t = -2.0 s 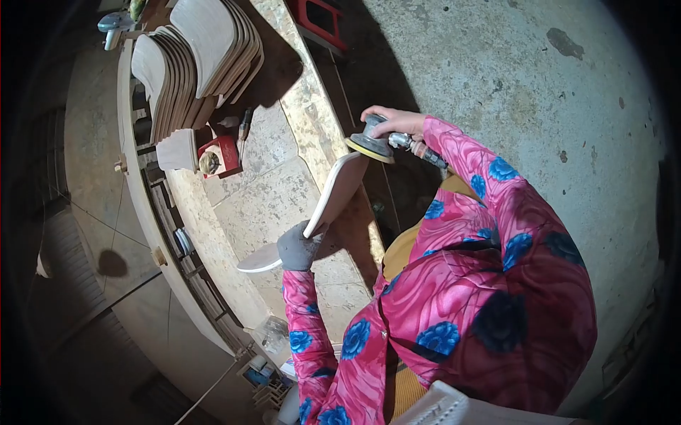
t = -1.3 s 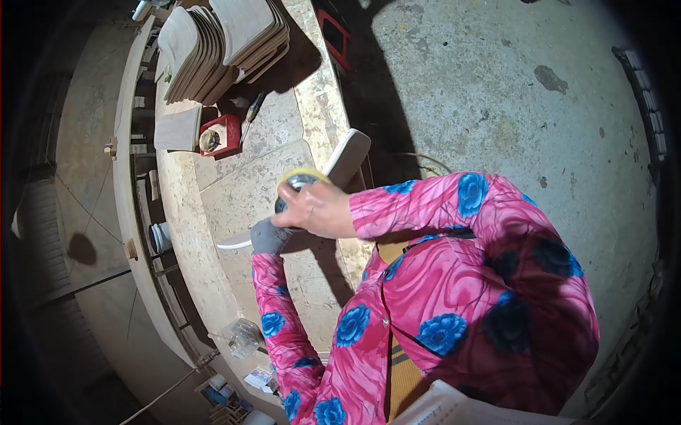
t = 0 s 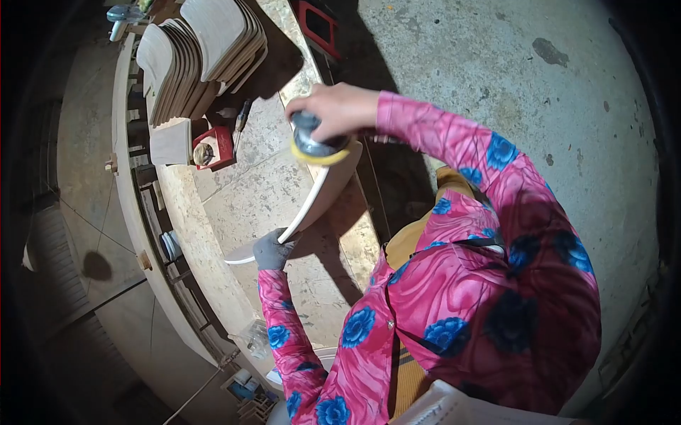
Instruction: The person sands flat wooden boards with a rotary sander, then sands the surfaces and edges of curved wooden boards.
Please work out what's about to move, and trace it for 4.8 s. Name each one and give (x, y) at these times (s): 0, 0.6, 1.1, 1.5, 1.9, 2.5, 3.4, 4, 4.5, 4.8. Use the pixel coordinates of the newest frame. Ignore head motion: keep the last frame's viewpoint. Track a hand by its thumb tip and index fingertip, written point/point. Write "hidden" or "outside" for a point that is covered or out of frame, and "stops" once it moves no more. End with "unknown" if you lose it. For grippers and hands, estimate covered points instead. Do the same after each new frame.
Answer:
rotary sander with yellow pad: (317, 140) (387, 139) (373, 165) (357, 206) (338, 234) (259, 254) (275, 310) (244, 223) (293, 327) (249, 234)
curved wooden board: (303, 218) (297, 222) (292, 219) (296, 222) (261, 258) (276, 267) (296, 264) (289, 284) (298, 286) (289, 293)
left hand: (300, 235)/(287, 232) (296, 238)/(285, 234) (315, 236)/(293, 226) (289, 285)/(288, 283) (266, 304)/(263, 301) (318, 320)/(309, 316) (326, 317)/(318, 316) (327, 312)/(316, 309) (326, 310)/(319, 307) (326, 321)/(319, 315)
right hand: (317, 140)/(294, 121) (384, 137)/(372, 122) (378, 162)/(355, 147) (365, 204)/(338, 194) (346, 232)/(320, 222) (270, 247)/(239, 250) (276, 316)/(263, 316) (240, 234)/(226, 233) (291, 324)/(273, 331) (244, 249)/(221, 241)

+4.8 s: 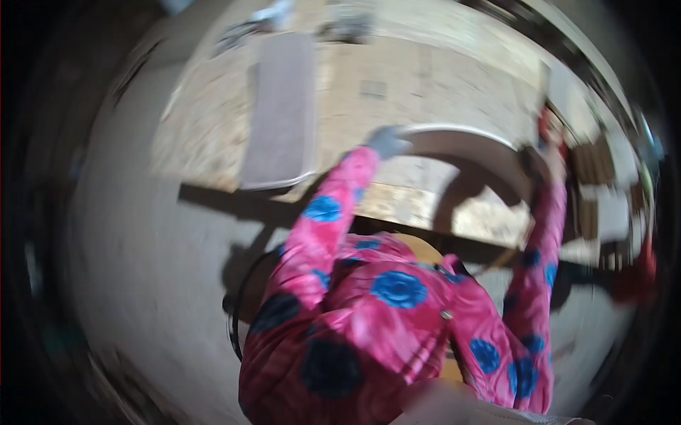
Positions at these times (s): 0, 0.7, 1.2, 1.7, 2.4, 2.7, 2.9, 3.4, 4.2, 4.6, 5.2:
rotary sander with yellow pad: (535, 161) (538, 159) (449, 121) (540, 172) (432, 141) (509, 153) (517, 154) (464, 135) (440, 120) (546, 177) (441, 125)
curved wooden board: (470, 142) (490, 150) (494, 149) (489, 155) (495, 165) (480, 159) (480, 158) (502, 162) (489, 152) stops
right hand: (531, 147)/(542, 130) (537, 154)/(548, 141) (450, 121)/(452, 99) (541, 166)/(552, 152) (433, 137)/(430, 114) (508, 146)/(514, 128) (515, 148)/(521, 131) (468, 129)/(467, 110) (445, 121)/(446, 99) (546, 168)/(557, 155) (449, 132)/(452, 106)

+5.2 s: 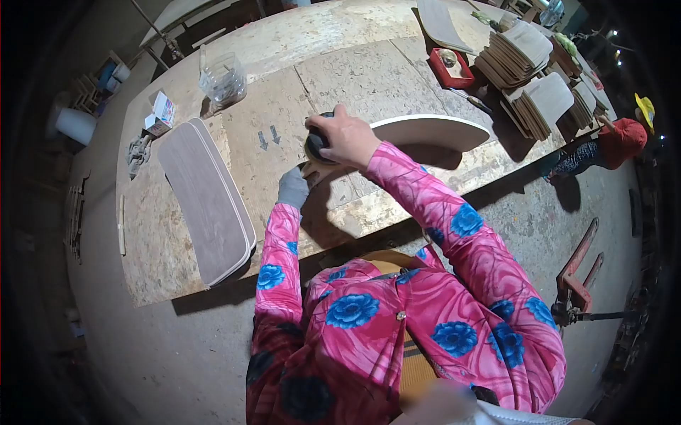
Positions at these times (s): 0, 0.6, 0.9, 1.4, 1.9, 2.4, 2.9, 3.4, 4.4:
rotary sander with yellow pad: (320, 145) (442, 114) (320, 148) (472, 114) (339, 135) (481, 141) (332, 175) (455, 122) (469, 115)
curved wooden board: (392, 131) (388, 129) (387, 129) (392, 127) (399, 130) (403, 141) (393, 147) (393, 134) (390, 128)
left hand: (316, 174)/(310, 165) (317, 170)/(309, 159) (315, 174)/(310, 158) (315, 174)/(309, 159) (317, 176)/(311, 161) (319, 191)/(316, 177) (321, 193)/(317, 183) (319, 185)/(314, 170) (316, 174)/(310, 162)
right hand: (330, 145)/(320, 121) (439, 110)/(441, 89) (331, 158)/(320, 130) (470, 108)/(481, 91) (345, 144)/(339, 116) (480, 133)/(489, 114) (330, 166)/(318, 147) (453, 116)/(458, 96) (469, 107)/(478, 92)

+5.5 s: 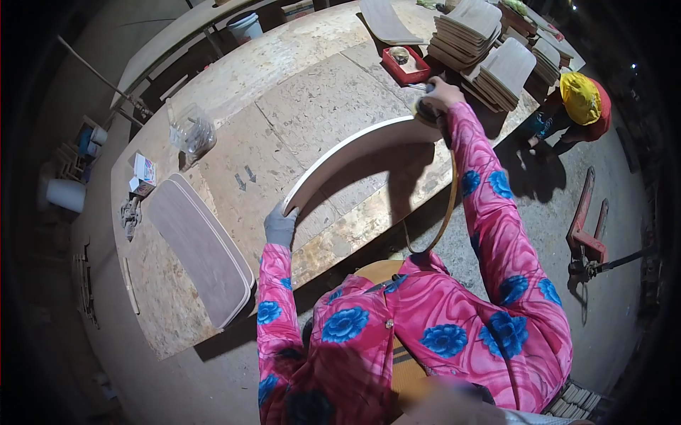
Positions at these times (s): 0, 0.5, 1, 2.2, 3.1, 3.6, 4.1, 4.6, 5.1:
rotary sander with yellow pad: (429, 109) (287, 175) (416, 110) (336, 135) (433, 109) (312, 141) (475, 118) (515, 165) (505, 166)
curved wooden board: (360, 142) (354, 146) (348, 147) (338, 157) (355, 143) (363, 140) (356, 143) (377, 138) (419, 162)
left hand: (297, 209)/(287, 198) (295, 208)/(288, 199) (296, 205)/(287, 196) (294, 202)/(283, 196) (293, 203)/(282, 197) (293, 203)/(282, 198) (288, 199)/(265, 183) (390, 129)/(383, 119) (443, 156)/(437, 148)
right hand: (423, 101)/(430, 80) (288, 171)/(277, 154) (407, 105)/(410, 84) (333, 131)/(327, 110) (427, 101)/(432, 81) (315, 139)/(305, 121) (475, 116)/(478, 99) (517, 170)/(525, 150) (508, 172)/(517, 152)

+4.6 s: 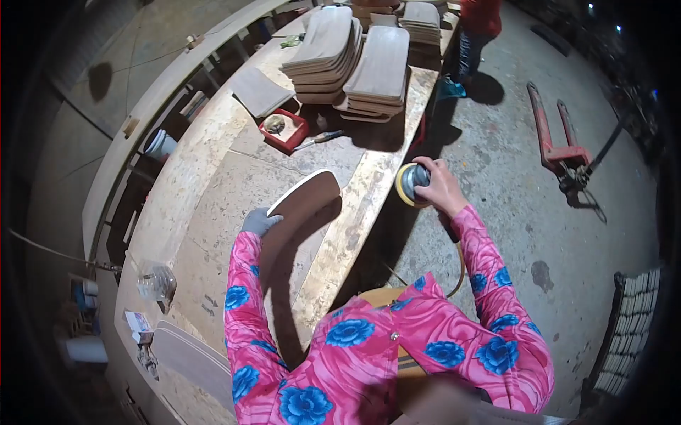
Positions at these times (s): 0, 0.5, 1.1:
rotary sander with yellow pad: (414, 184) (396, 201) (423, 207)
curved wooden board: (279, 232) (322, 235) (327, 224)
left hand: (283, 219)/(276, 209) (340, 217)/(333, 210) (339, 220)/(331, 216)
right hand: (419, 187)/(418, 160) (402, 205)/(402, 177) (426, 198)/(426, 187)

